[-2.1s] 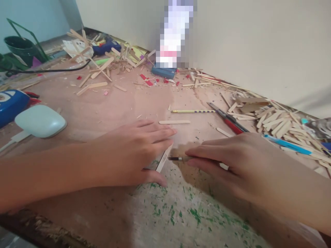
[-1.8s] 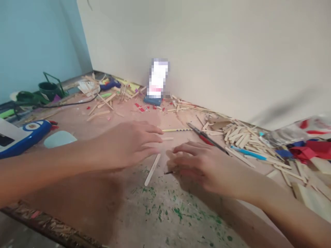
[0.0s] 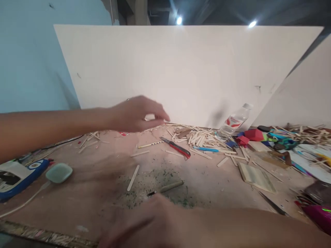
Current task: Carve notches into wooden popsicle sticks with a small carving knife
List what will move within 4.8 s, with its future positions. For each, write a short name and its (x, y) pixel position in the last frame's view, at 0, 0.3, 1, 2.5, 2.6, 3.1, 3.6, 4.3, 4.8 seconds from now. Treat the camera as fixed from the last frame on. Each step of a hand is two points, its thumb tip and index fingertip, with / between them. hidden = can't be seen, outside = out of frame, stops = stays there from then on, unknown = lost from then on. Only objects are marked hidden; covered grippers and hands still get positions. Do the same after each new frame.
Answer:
wooden popsicle stick: (133, 178) (133, 178) (136, 173) stops
small wooden-handled carving knife: (167, 188) (167, 188) (147, 141) (125, 151) (125, 151) (123, 152) (125, 148) (130, 156) (128, 157)
left hand: (163, 124)/(169, 127) (135, 158)/(139, 154) (138, 179)/(141, 164) (138, 177)/(137, 155) (138, 177)/(137, 156) (138, 179)/(138, 158) stops
right hand: (132, 237)/(122, 222) (166, 188)/(158, 180) (151, 143)/(152, 146) (137, 158)/(138, 162) (137, 158)/(138, 162) (135, 161)/(135, 165) (141, 152)/(142, 154) (143, 164)/(143, 167) unknown

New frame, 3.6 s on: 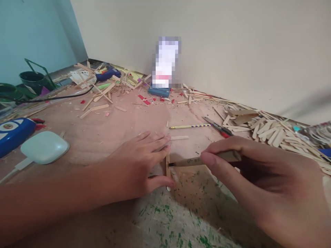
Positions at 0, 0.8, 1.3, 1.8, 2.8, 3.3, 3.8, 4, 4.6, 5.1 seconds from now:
small wooden-handled carving knife: (204, 161) (199, 168) (196, 169) (194, 169) (191, 165) (190, 163) (194, 166) (194, 167) (193, 170) (192, 165)
right hand: (202, 152)/(202, 158) (190, 170)/(185, 169) unknown

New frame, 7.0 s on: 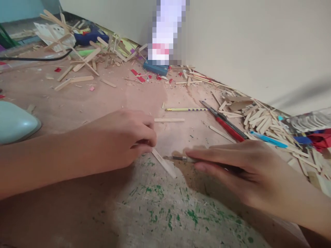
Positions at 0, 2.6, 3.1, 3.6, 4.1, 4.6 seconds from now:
wooden popsicle stick: (161, 161) (167, 176) stops
small wooden-handled carving knife: (206, 162) hidden (199, 181) (200, 182) (197, 182) (195, 180)
left hand: (150, 143)/(150, 152) (180, 206)/(177, 143) (177, 207)/(175, 143) (179, 207)/(177, 143) (178, 209)/(177, 144) (176, 205)/(177, 144)

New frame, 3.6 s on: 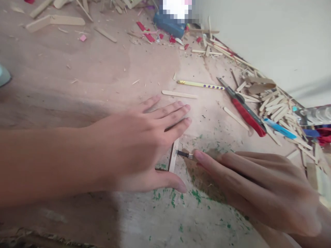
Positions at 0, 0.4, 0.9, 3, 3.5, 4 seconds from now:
small wooden-handled carving knife: (212, 165) (212, 164) (210, 162) hidden (215, 152) hidden
left hand: (185, 187)/(188, 122) (185, 189)/(189, 123) (183, 185)/(188, 123) (189, 190)/(191, 121) (175, 160)/(188, 126) (155, 151)/(165, 162)
right hand: (213, 168)/(198, 152) (222, 175)/(197, 153) (224, 171)/(196, 157) unknown

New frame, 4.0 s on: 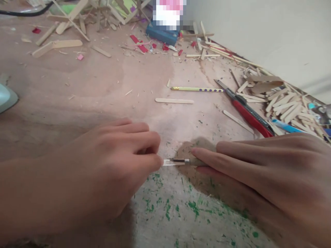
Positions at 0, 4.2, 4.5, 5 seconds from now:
left hand: (147, 159)/(158, 170) (151, 148)/(154, 166) stops

